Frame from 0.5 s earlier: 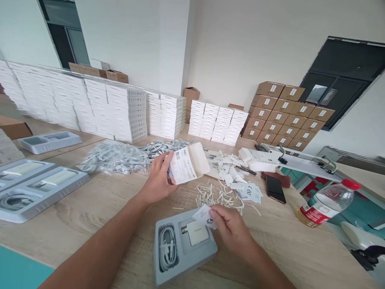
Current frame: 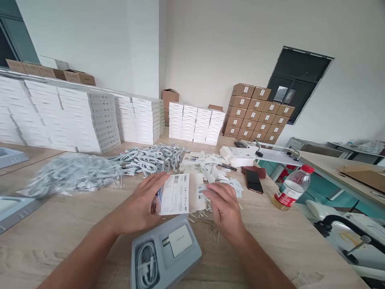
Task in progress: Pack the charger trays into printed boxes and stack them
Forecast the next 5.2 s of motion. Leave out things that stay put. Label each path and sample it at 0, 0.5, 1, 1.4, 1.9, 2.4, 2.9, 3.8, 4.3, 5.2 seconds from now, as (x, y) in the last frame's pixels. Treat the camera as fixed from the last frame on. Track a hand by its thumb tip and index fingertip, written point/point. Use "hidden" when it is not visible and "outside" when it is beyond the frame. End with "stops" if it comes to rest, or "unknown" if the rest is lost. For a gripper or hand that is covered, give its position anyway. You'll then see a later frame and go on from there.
grey charger tray with cable and adapter: (164, 254) (164, 254) (161, 256) (188, 212) (196, 199) hidden hidden hidden hidden hidden
white printed charger box: (177, 194) (170, 189) (161, 189) (159, 192) (166, 197) (176, 191) (193, 191) (174, 233) (177, 237) (179, 239)
left hand: (165, 209)/(171, 174) (152, 202)/(161, 170) (144, 203)/(152, 172) (147, 206)/(155, 173) (153, 210)/(163, 178) (159, 207)/(166, 172) (183, 205)/(173, 169) (175, 197)/(179, 187) (182, 207)/(187, 199) (182, 209)/(188, 193)
right hand: (215, 198)/(203, 193) (206, 207)/(201, 207) outside/(162, 232) (197, 240)/(195, 190) (204, 216)/(204, 186) (206, 199)/(208, 179) (208, 191)/(221, 172) (208, 192)/(204, 184) (207, 195)/(207, 201) (197, 206)/(196, 211)

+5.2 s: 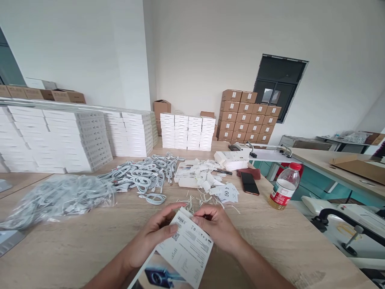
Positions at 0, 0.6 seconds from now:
white printed charger box: (176, 256) (164, 253)
left hand: (178, 223)/(183, 205) (170, 211)/(174, 203)
right hand: (192, 218)/(192, 223) (192, 226)/(183, 208)

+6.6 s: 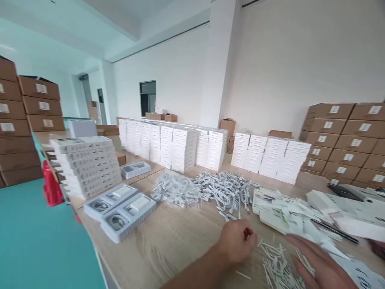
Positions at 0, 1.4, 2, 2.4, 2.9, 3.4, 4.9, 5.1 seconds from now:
left hand: (256, 240)/(252, 242) (275, 267)/(286, 274) (287, 288)/(286, 278) outside/(289, 285) outside/(301, 280) outside outside (306, 285)/outside

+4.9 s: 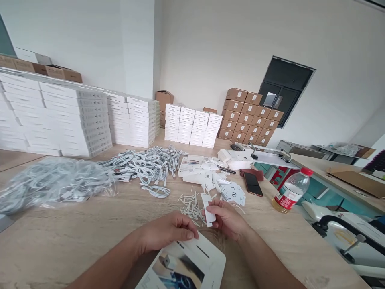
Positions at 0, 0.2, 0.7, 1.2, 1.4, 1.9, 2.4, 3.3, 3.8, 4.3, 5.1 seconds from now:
printed charger box with green stripe: (183, 268) (183, 267) (181, 269) (184, 270) (183, 266) (183, 265) (187, 263) (185, 267) (184, 268) (178, 261) (187, 256)
small white hang tab: (208, 209) (205, 208) (200, 212) (199, 219) (199, 210) (196, 214) (194, 215) (196, 223) (197, 225) (197, 220) (195, 213)
left hand: (198, 233)/(199, 240) (199, 221)/(197, 238) (200, 226)/(197, 240) (200, 227)/(196, 242) (197, 216)/(195, 234) (198, 219)/(195, 232) (198, 219)/(190, 231) (198, 227)/(189, 242) (198, 229)/(186, 242) (192, 217)/(178, 228) (191, 215)/(191, 208)
right hand: (206, 206)/(208, 207) (203, 205)/(205, 207) (198, 204)/(202, 208) (201, 202)/(200, 213) (204, 209)/(204, 209) (203, 218)/(195, 224) (201, 216)/(193, 216) (201, 222)/(200, 235) (205, 223)/(203, 233) (226, 208)/(218, 210) (207, 210)/(203, 213)

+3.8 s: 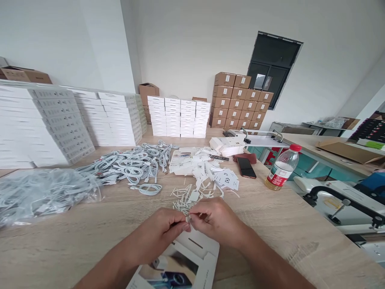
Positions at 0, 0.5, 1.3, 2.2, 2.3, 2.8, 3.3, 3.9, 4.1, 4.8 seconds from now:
printed charger box with green stripe: (176, 263) (171, 257) (179, 250) (176, 246) (176, 246) (177, 247) (177, 245) (170, 229) (165, 229) (182, 222)
small white hang tab: (188, 218) (188, 213) (185, 207) (184, 204) (184, 204) hidden hidden hidden hidden hidden
left hand: (189, 222)/(178, 237) (182, 211)/(169, 225) (180, 210)/(181, 202) (180, 205)/(180, 203) (182, 207)/(181, 202) (182, 210)/(180, 198) (183, 205)/(181, 200) (153, 187)/(193, 196) (154, 190)/(191, 199) (179, 200)/(183, 196)
right hand: (196, 215)/(194, 226) (219, 197)/(211, 199) (198, 202)/(194, 206) (195, 207)/(189, 209) (194, 207)/(189, 202) (191, 211)/(192, 198) (190, 207)/(193, 198) (203, 187)/(205, 180) (198, 194)/(197, 187) (196, 199)/(192, 199)

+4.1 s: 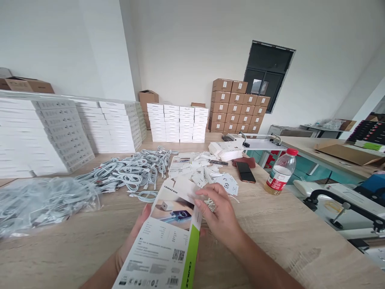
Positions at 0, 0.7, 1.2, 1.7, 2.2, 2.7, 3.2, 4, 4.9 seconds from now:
printed charger box with green stripe: (164, 238) (182, 229) (182, 225) (173, 243) (174, 246) (179, 250) (177, 250) (173, 243) (178, 250)
left hand: (153, 197)/(190, 205) (178, 207)/(182, 202) (172, 197)/(161, 179) (170, 202)/(172, 191) (175, 209)/(180, 199) (179, 217)/(185, 207) (178, 215)/(182, 199) (173, 205)/(172, 196) (179, 215)/(181, 206)
right hand: (197, 201)/(196, 193) (195, 206)/(191, 206) (199, 198)/(200, 181) (204, 191)/(200, 198) (200, 201)/(199, 203) (199, 205)/(198, 203) (196, 214)/(197, 214) (196, 204)/(185, 204) (197, 204)/(198, 214)

